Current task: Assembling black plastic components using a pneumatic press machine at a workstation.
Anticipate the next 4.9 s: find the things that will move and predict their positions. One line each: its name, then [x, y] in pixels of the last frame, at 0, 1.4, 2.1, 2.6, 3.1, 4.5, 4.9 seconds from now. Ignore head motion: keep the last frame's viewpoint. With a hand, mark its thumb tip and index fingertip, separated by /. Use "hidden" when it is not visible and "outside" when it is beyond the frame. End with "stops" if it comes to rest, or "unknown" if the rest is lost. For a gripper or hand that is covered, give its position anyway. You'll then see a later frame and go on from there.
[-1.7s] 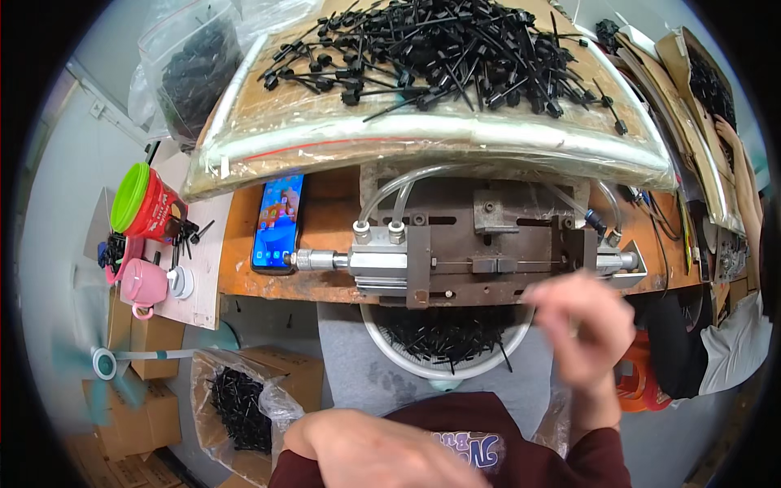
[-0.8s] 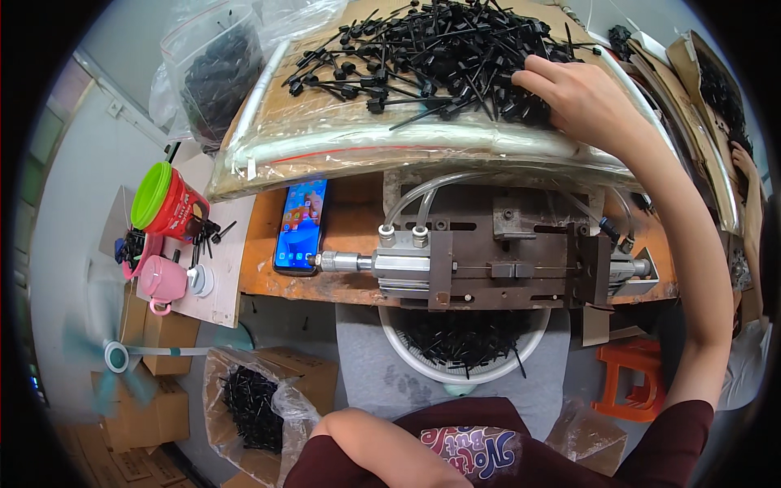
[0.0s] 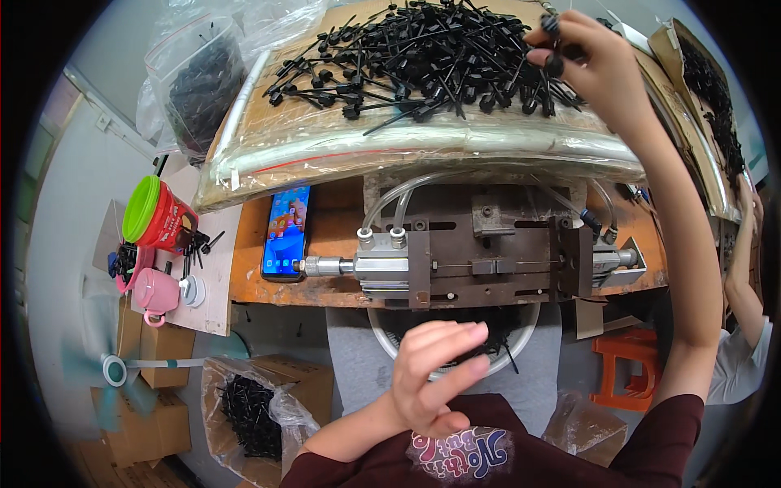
bunch of black plastic stems: [553, 55] [611, 333] [594, 349] [576, 339] [603, 344] [599, 345] [547, 309]
black plastic stem: hidden hidden hidden [505, 294] [496, 260] hidden hidden
left hand: [463, 435]/[488, 355] [487, 327]/[493, 305] [494, 330]/[499, 304] [505, 358]/[508, 331] [491, 325]/[494, 304] stops
right hand: [541, 55]/[537, 38] [585, 315]/[607, 308] [572, 321]/[578, 306] [562, 316]/[567, 286] [584, 315]/[582, 287] [592, 383]/[608, 293] [525, 336]/[541, 313]

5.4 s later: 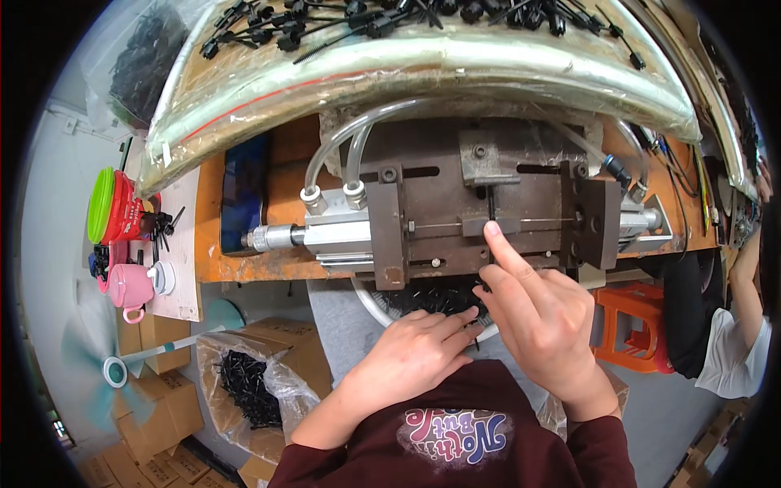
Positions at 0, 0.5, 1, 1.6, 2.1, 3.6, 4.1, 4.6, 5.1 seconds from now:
bunch of black plastic stems: [491, 220] [490, 247] hidden hidden hidden hidden hidden hidden hidden
bunch of black plastic stems: hidden hidden [519, 16] [515, 2] outside [644, 237] [635, 263] [634, 275] [637, 286]
black plastic stem: hidden hidden hidden hidden hidden [497, 192] [499, 222] hidden hidden
left hand: [467, 360]/[474, 335] [467, 363]/[463, 350] [468, 373]/[463, 356] [472, 380]/[471, 354] [479, 381]/[485, 355] [487, 281]/[489, 269] [454, 327]/[454, 318] [450, 343]/[455, 334] [492, 302]/[494, 279]
right hand: [494, 292]/[499, 278] [612, 26]/outside [548, 23]/outside [528, 29]/[535, 16] outside [667, 235]/[653, 209] [667, 272]/[654, 239] [666, 280]/[653, 257] [658, 287]/[650, 271]

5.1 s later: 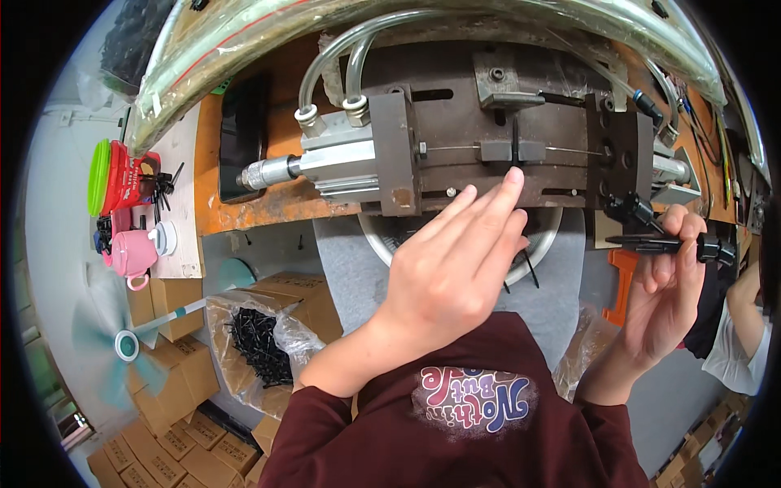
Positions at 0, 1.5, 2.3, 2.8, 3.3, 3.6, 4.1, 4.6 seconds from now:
bunch of black plastic stems: [669, 238] [674, 241] [573, 267] [654, 282] [631, 273] [574, 247] [658, 265] [637, 232]
pair of black plastic stems: hidden [529, 244] [539, 291] [545, 232] [545, 260] [537, 335] [547, 250] [548, 248]
black plastic stem: hidden hidden hidden [515, 147] [515, 169] hidden hidden hidden
left hand: [512, 243]/[515, 215] [508, 297]/[509, 231] [540, 298]/[546, 251] [496, 242]/[510, 212] [529, 281]/[550, 234] [541, 321]/[561, 281] [493, 246]/[509, 212] [489, 245]/[514, 209]
right hand: [691, 242]/[682, 224] [685, 239]/[672, 219] [564, 255]/[577, 224] [642, 246]/[677, 234] [613, 235]/[620, 216] [558, 237]/[564, 188] [627, 242]/[657, 203] [599, 265]/[644, 231]

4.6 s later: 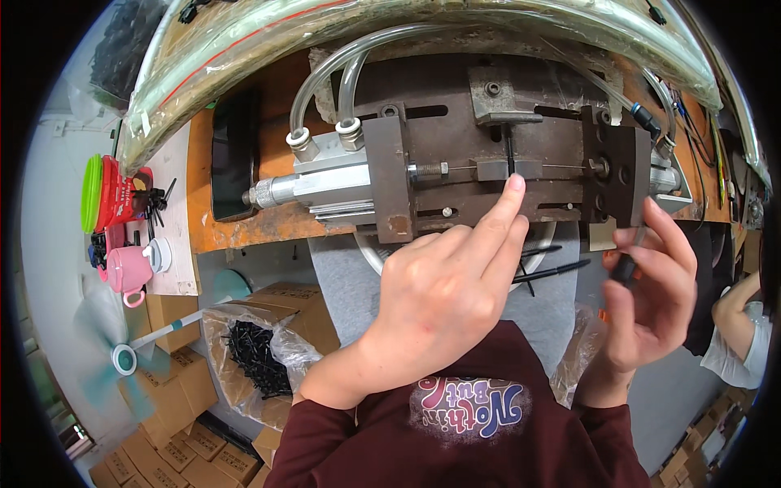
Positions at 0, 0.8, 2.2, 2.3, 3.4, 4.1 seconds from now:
bunch of black plastic stems: [632, 250] [510, 182] hidden hidden hidden hidden
pair of black plastic stems: [543, 265] [384, 260] hidden hidden hidden hidden
black plastic stem: hidden hidden [504, 165] [505, 164] [512, 181] hidden
left hand: [485, 262]/[509, 227] [430, 272]/[449, 254] [506, 266]/[508, 238] [507, 264]/[509, 236] [512, 286]/[514, 257] [560, 120]/outside
right hand: [594, 280]/[639, 247] [511, 272]/[519, 245] outside outside unknown

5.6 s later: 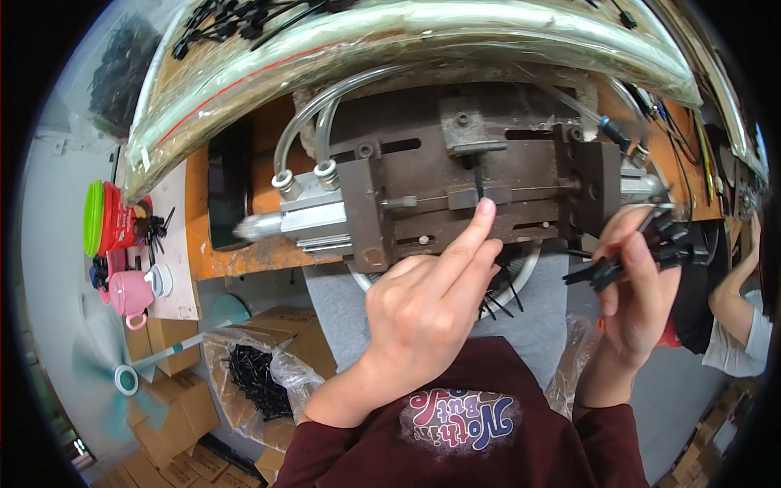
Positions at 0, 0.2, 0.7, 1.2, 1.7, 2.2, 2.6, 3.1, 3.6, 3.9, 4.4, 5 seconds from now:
bunch of black plastic stems: [641, 250] [634, 257] [633, 266] [639, 284] [600, 302] [621, 304] [547, 311] [614, 295] [585, 285] [604, 267] [595, 271] [617, 252]
black plastic stem: [478, 185] [483, 205] hidden hidden hidden hidden hidden hidden hidden hidden hidden hidden
black plastic stem: hidden hidden [469, 196] [482, 185] hidden hidden hidden hidden hidden hidden hidden hidden
black plastic stem: hidden hidden hidden hidden [495, 231] [478, 187] [479, 221] hidden hidden hidden hidden hidden
black plastic stem: hidden hidden hidden hidden hidden hidden hidden [483, 192] [485, 218] hidden hidden hidden
black plastic stem: hidden hidden hidden hidden hidden hidden hidden hidden hidden [490, 224] [483, 184] hidden
left hand: [481, 271]/[487, 248] [500, 308]/[504, 276] [467, 292]/[485, 268] [477, 275]/[484, 249] [495, 318]/[501, 283] [480, 278]/[485, 249] [534, 387]/[538, 329] [483, 282]/[490, 255] [518, 372]/[535, 319] [491, 316]/[500, 282] [484, 277]/[488, 245] [482, 283]/[487, 256]
right hand: [628, 235]/[613, 235] [589, 250]/[589, 255] [603, 254]/[618, 234] [601, 272]/[629, 263] [567, 270]/[581, 255] [583, 267]/[601, 258] [527, 291]/[532, 261] [594, 269]/[626, 269] [564, 276]/[581, 266] [576, 255]/[590, 241] [575, 268]/[593, 263] [585, 298]/[623, 226]

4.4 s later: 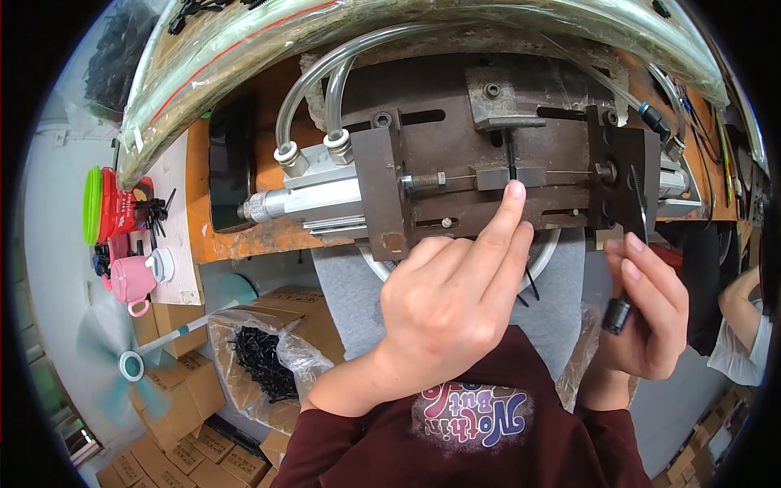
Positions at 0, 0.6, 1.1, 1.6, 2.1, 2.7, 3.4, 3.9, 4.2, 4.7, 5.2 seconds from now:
bunch of black plastic stems: [628, 268] [654, 251] [602, 249] [511, 161] [517, 172] hidden hidden hidden hidden hidden hidden
black plastic stem: hidden [512, 175] [510, 163] [443, 268] hidden hidden hidden hidden hidden hidden hidden
left hand: [508, 267]/[515, 232] [505, 273]/[514, 245] [507, 261]/[514, 234] [466, 361]/[437, 326] unknown
right hand: [606, 262]/[629, 261] [618, 298]/[661, 223] [565, 284]/[595, 259] [520, 258]/[523, 240] [518, 262]/[526, 246] [493, 333]/[490, 305] outside outside outside unknown

